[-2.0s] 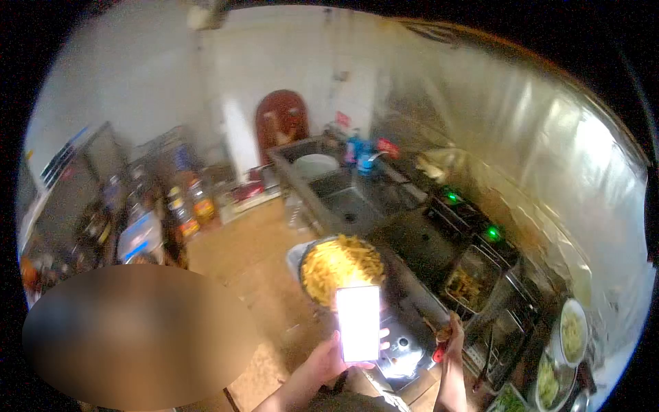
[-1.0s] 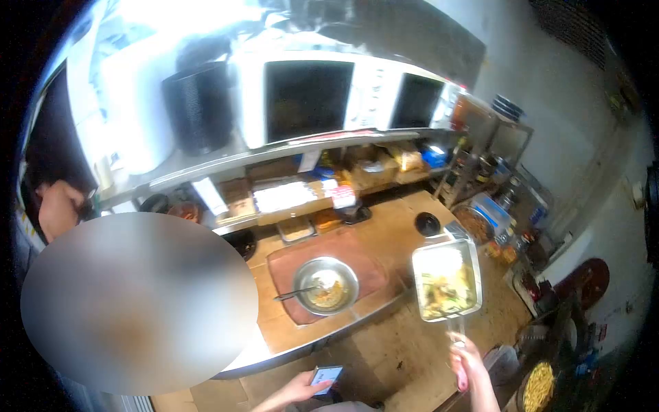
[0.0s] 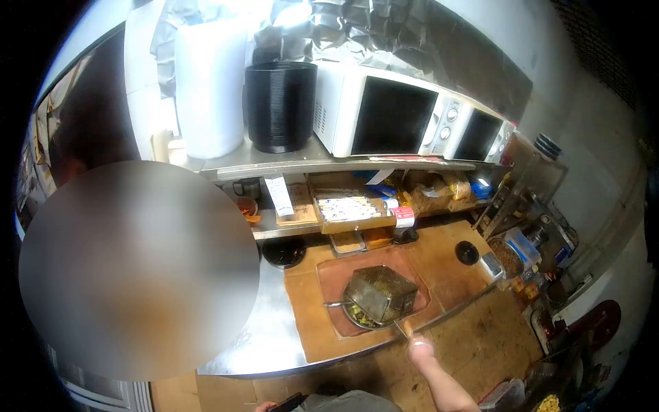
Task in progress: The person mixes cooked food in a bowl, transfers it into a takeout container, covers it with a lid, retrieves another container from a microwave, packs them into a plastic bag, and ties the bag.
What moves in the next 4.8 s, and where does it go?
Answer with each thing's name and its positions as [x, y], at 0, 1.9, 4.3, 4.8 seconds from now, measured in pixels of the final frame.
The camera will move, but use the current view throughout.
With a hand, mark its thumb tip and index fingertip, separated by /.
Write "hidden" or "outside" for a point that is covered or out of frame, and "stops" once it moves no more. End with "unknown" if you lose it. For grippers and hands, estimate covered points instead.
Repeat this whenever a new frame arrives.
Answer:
wire fryer basket with red handle: [381, 294] [505, 314] hidden hidden
left hand: [279, 411]/[279, 404] [346, 405]/[346, 396] unknown
right hand: [413, 344]/[411, 340] [484, 371]/[481, 360] unknown

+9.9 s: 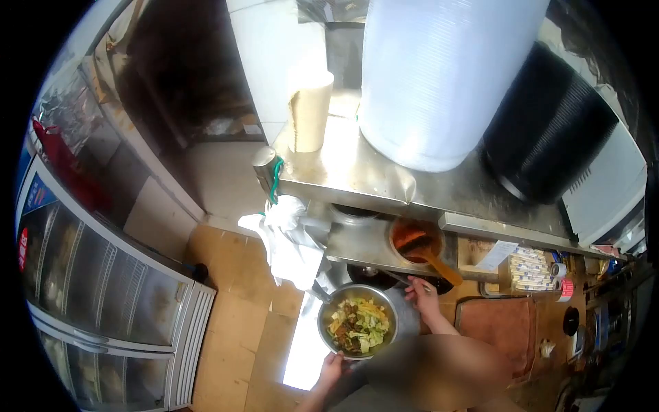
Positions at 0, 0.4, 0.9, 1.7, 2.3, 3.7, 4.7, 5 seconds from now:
small metal ladle: [389, 276] [377, 280] [397, 298] [388, 343] [398, 278] [386, 358] [390, 282] [399, 299]
right hand: [410, 280]/[405, 277] [401, 284]/[396, 281] [435, 313]/[428, 309] [411, 360]/[410, 350] [412, 280]/[412, 277] [405, 375]/[401, 365] [410, 283]/[405, 282] [434, 305]/[426, 306]

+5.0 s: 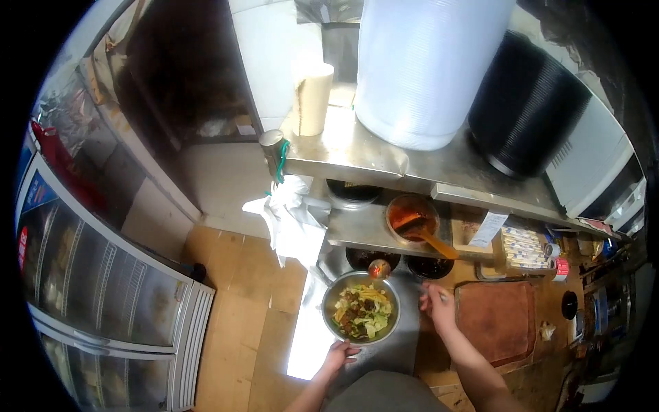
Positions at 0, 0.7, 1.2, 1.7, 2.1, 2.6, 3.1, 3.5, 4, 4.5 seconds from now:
steel mixing bowl: [361, 308] [367, 311] [367, 311] [377, 310] [381, 310] [378, 322] [380, 321] [381, 320] [383, 317] [377, 320]
small metal ladle: [399, 278] [380, 332] [386, 322] [386, 333] [390, 334] [395, 335] [386, 342] [401, 338] [387, 343] [403, 330]
left hand: [347, 340]/[354, 342] [357, 344]/[365, 346] [358, 341]/[365, 344] [365, 340]/[371, 343] [369, 340]/[375, 342] [365, 350]/[372, 353] [363, 346]/[367, 353] [370, 346]/[375, 352] [377, 346]/[382, 350] [365, 346]/[369, 350]
right hand: [433, 285]/[425, 287] [387, 353]/[381, 343] [393, 339]/[391, 331] [398, 362]/[394, 352] [398, 355]/[399, 348] [403, 344]/[403, 338] [396, 349]/[396, 341] [408, 351]/[407, 343] [396, 371]/[394, 361] [408, 341]/[407, 335]

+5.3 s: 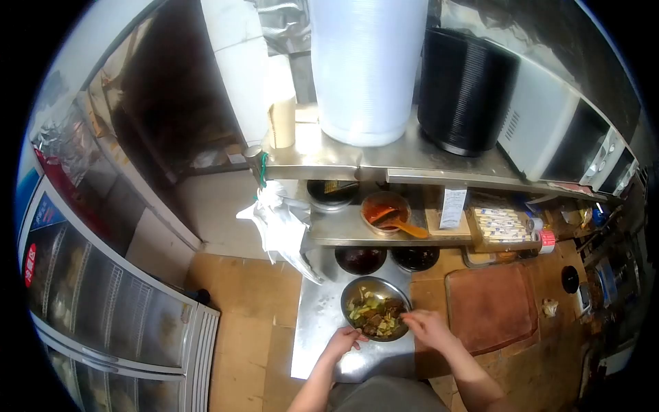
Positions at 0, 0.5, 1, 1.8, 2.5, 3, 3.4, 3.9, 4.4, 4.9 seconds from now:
small metal ladle: [394, 313] [395, 323] [403, 317] [390, 308] [402, 319] [396, 326] [403, 326] [392, 322] [405, 319] [393, 330]
left hand: [361, 330]/[365, 336] [372, 335]/[376, 338] [374, 336]/[378, 338] [362, 335]/[363, 340] [366, 339]/[372, 340] [379, 338]/[384, 340] [367, 345]/[371, 350] [363, 337]/[365, 340] [362, 335]/[367, 339] [378, 333]/[383, 336]
right hand: [404, 322]/[401, 317] [398, 341]/[398, 336] [404, 333]/[404, 326] [396, 315]/[392, 311] [406, 335]/[405, 328] [403, 349]/[401, 344] [411, 333]/[409, 327] [399, 326]/[395, 321] [417, 329]/[417, 323] [396, 357]/[396, 349]

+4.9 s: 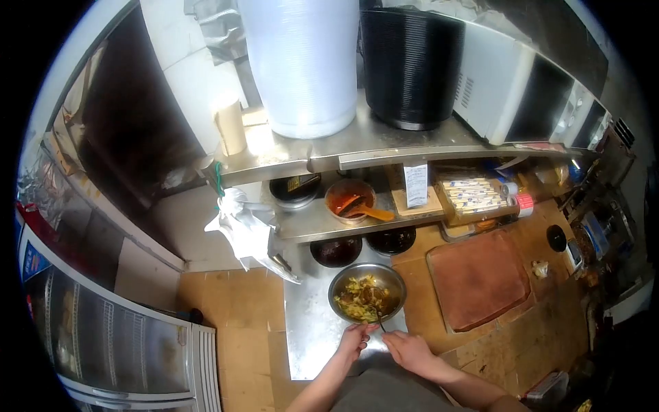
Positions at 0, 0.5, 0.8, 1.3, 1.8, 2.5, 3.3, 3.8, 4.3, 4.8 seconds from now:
small metal ladle: [378, 317] [382, 313] [376, 311] [370, 315] [387, 306] [377, 314] [385, 299] [375, 309] [385, 314] [370, 304]
left hand: [366, 322]/[371, 325] [351, 334]/[356, 340] [349, 328]/[353, 336] [349, 322]/[354, 327] [362, 326]/[369, 328] [356, 331]/[359, 337] [355, 324]/[361, 326] [368, 320]/[374, 321] [369, 322]/[375, 324] [353, 331]/[359, 331]
right hand: [386, 344]/[385, 336] [395, 320]/[392, 316] [388, 314]/[385, 311] [381, 325]/[377, 320] [401, 320]/[398, 313] [388, 322]/[385, 318] [393, 315]/[389, 309] [390, 335]/[388, 329] [394, 335]/[394, 330] [387, 326]/[385, 321]

